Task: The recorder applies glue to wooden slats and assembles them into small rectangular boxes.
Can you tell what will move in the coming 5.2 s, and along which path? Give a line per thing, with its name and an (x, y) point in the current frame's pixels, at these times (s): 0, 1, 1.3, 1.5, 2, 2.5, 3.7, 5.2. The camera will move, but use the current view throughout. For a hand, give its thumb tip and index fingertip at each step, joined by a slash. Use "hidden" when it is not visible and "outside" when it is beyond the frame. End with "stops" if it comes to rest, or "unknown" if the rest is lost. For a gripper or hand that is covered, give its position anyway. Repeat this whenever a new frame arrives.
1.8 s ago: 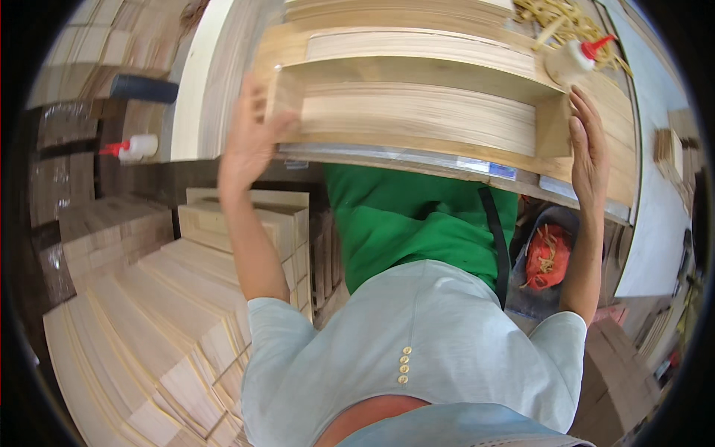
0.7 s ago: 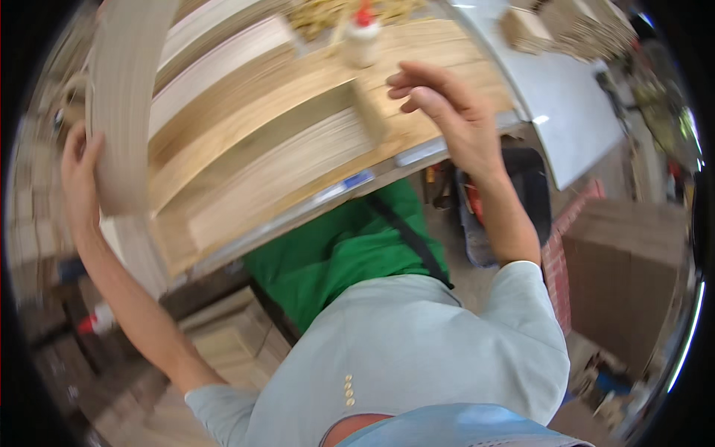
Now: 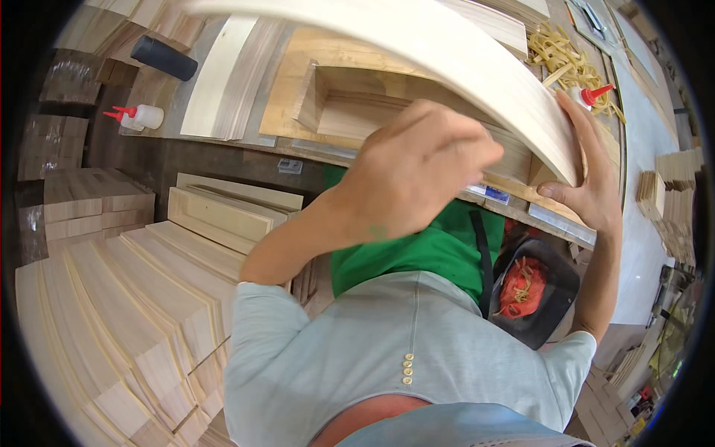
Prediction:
open rectangular wooden box: (408, 103) (408, 103) (408, 103) (408, 103) (430, 124) (421, 124) (453, 112) (456, 102)
single long wooden slat: (436, 54) (506, 125) (498, 124) (476, 111) (435, 100) (458, 113) (490, 151) (452, 128)
left hand: (456, 167)/(480, 117) (384, 138)/(430, 75) (383, 140)/(427, 75) (359, 131)/(407, 59) (290, 126)/(324, 51) (283, 88)/(290, 71) (331, 114)/(326, 38) (239, 102)/(251, 92)
right hand: (538, 195)/(555, 97) (546, 204)/(574, 126) (541, 195)/(562, 123) (549, 200)/(565, 130) (550, 204)/(563, 127) (570, 163)/(560, 144) (548, 182)/(571, 122) (597, 89)/(602, 88)

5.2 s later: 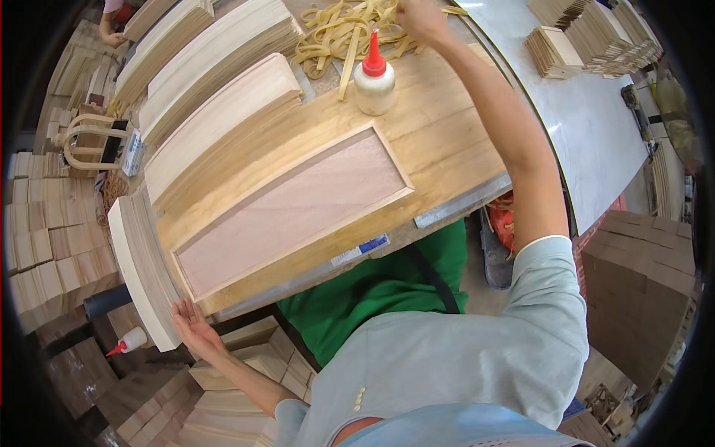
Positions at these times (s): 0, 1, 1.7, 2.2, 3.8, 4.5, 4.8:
open rectangular wooden box: (293, 210) (293, 210) (293, 210) (295, 184) (295, 218) (293, 213) (285, 213)
single long wooden slat: (307, 242) (307, 242) (307, 242) (309, 213) (275, 193) (277, 188) (267, 187)
yellow rubber band: (416, 28) (334, 247) (254, 223) (242, 192) hidden hidden hidden
left hand: (173, 321)/(174, 303) (337, 247)/(305, 185) (183, 290)/(167, 263) (174, 261)/(174, 242) (179, 301)/(180, 277) (176, 309)/(178, 283) (175, 327)/(174, 307)
right hand: (398, 13)/(403, 5) (368, 218)/(349, 202) (401, 125)/(390, 97) (388, 102)/(379, 100) (422, 151)/(394, 153) (394, 42)/(388, 36) outside

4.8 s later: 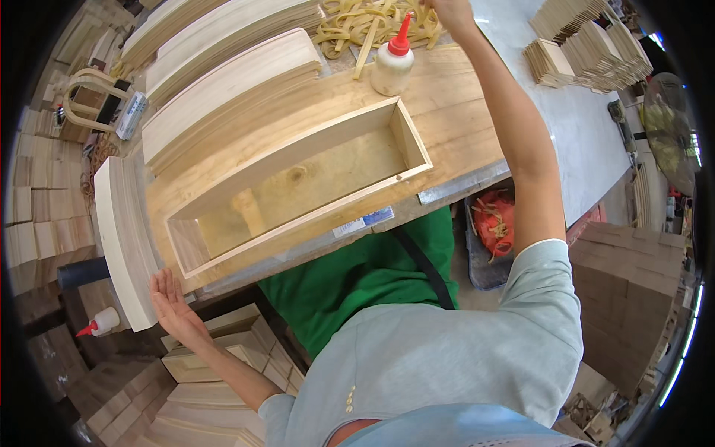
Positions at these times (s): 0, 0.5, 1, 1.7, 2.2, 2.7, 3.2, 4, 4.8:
open rectangular wooden box: (297, 184) (297, 184) (297, 184) (297, 184) (283, 179) (288, 186) (296, 186) (285, 191) (274, 190)
single long wooden slat: (284, 154) (284, 154) (284, 154) (284, 154) (270, 148) (275, 159) (281, 153) (274, 162) (260, 156)
yellow rubber band: (431, 17) (436, 54) (314, 219) (253, 160) (289, 217) hidden hidden hidden (281, 221)
left hand: (154, 294)/(155, 273) (255, 259)/(216, 214) (189, 278)/(175, 249) (168, 229)/(172, 207) (164, 218)/(173, 209) (162, 217)/(171, 211) (157, 220)/(165, 208) (212, 263)/(191, 192) (176, 252)/(176, 228)
right hand: outside (466, 33)/(447, 36) (443, 141)/(430, 124) (417, 91)/(401, 88) (413, 91)/(401, 92) (393, 91)/(393, 99) (398, 93)/(393, 96) (401, 171)/(347, 112) (364, 110)/(351, 90)

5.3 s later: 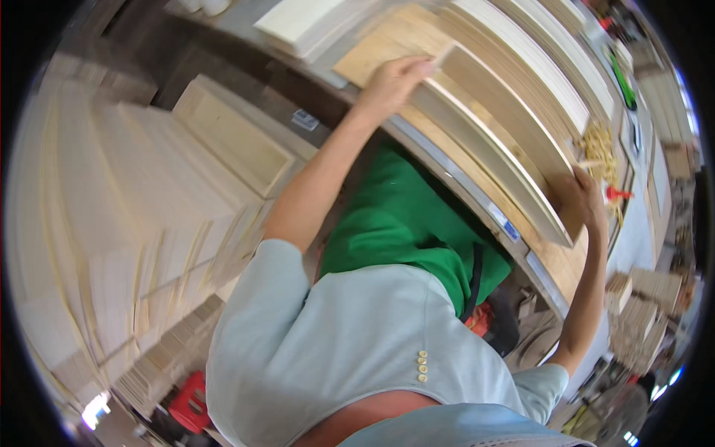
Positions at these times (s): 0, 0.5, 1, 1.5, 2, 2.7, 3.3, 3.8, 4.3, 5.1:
open rectangular wooden box: (503, 140) (449, 101) (211, 133) (238, 115) (284, 84) stops
single long wooden slat: (523, 121) (488, 61) (228, 104) (243, 102) hidden hidden hidden hidden hidden hidden
yellow rubber band: (492, 156) (467, 91) hidden hidden hidden hidden hidden hidden hidden hidden
thick stack of long wooden slats: hidden hidden hidden hidden (578, 56) (557, 61) (559, 57) (583, 16) (589, 78) (540, 44)
left hand: (433, 65)/(435, 63) (356, 161)/(360, 147) (348, 213)/(350, 203) (351, 203)/(352, 197) (502, 9)/(489, 1) outside/(502, 6) outside/(513, 0) unknown
right hand: (569, 182)/(568, 173) (538, 156)/(530, 148) (257, 130)/(267, 121) (258, 136)/(267, 122) (630, 130)/(628, 131) (609, 104)/(604, 114) (611, 102)/(603, 114) (643, 112)/(631, 97) (614, 138)/(589, 93) (606, 142)/(596, 122)

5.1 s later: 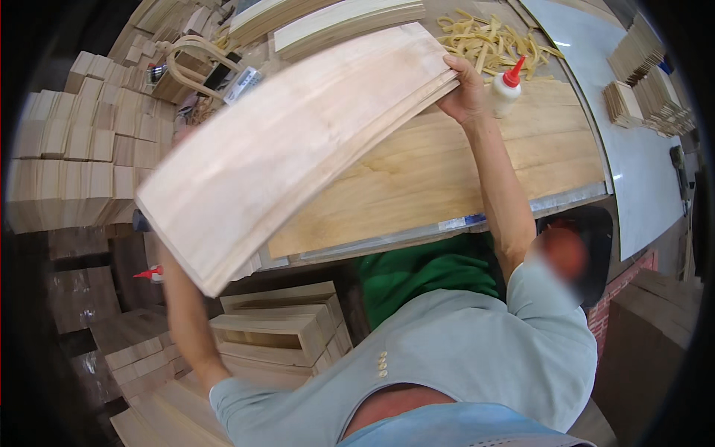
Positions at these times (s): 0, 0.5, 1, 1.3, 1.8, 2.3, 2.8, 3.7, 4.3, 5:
thick stack of long wooden slats: (290, 140) (326, 157) (246, 109) (284, 104) (325, 74) (331, 59) stops
thinner stack of long wooden slats: (346, 25) (346, 25) (346, 25) (346, 25) (346, 25) (346, 25) (341, 23) outside (278, 24) (364, 194)
left hand: (144, 191)/(183, 153) (307, 234)/(324, 201) (299, 139)/(256, 121) (145, 192)/(150, 158) (219, 109)/(227, 105) (197, 105)/(215, 100) (275, 50)/(273, 46) (235, 32)/(237, 8) (168, 139)/(183, 101) (230, 211)/(238, 174)
right hand: (440, 54)/(417, 51) (318, 14)/(312, 10) (399, 120)/(383, 91) (431, 48)/(412, 47) (419, 12)/(417, 25) outside/(427, 2) outside/(425, 5) outside outside (449, 220)/(410, 152)

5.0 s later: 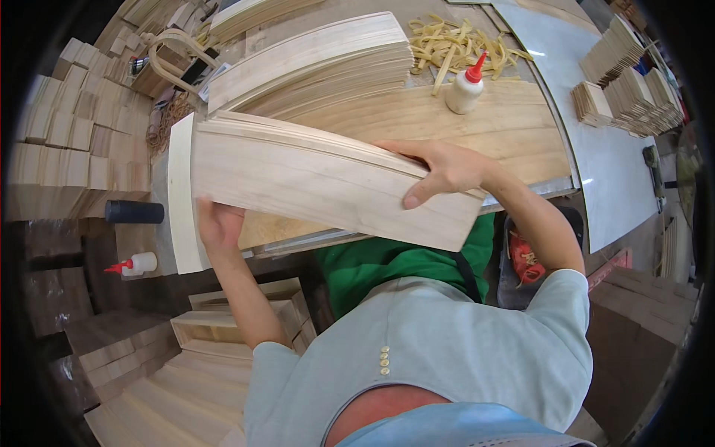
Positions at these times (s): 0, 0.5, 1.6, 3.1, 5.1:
thinner stack of long wooden slats: (330, 179) (318, 109) (299, 55) (310, 29) (310, 29)
white glue bottle with red nozzle: (466, 89) (466, 89) (466, 89) (365, 102) (413, 98)
left hand: (201, 192)/(212, 158) (186, 137)/(190, 126) (231, 114)/(200, 77) (337, 218)/(341, 211) (599, 116)/(574, 99)
right hand: (411, 205)/(376, 141) (437, 84)/(417, 63) (405, 5)/(392, 12) (357, 125)/(367, 98) (604, 114)/(594, 118)

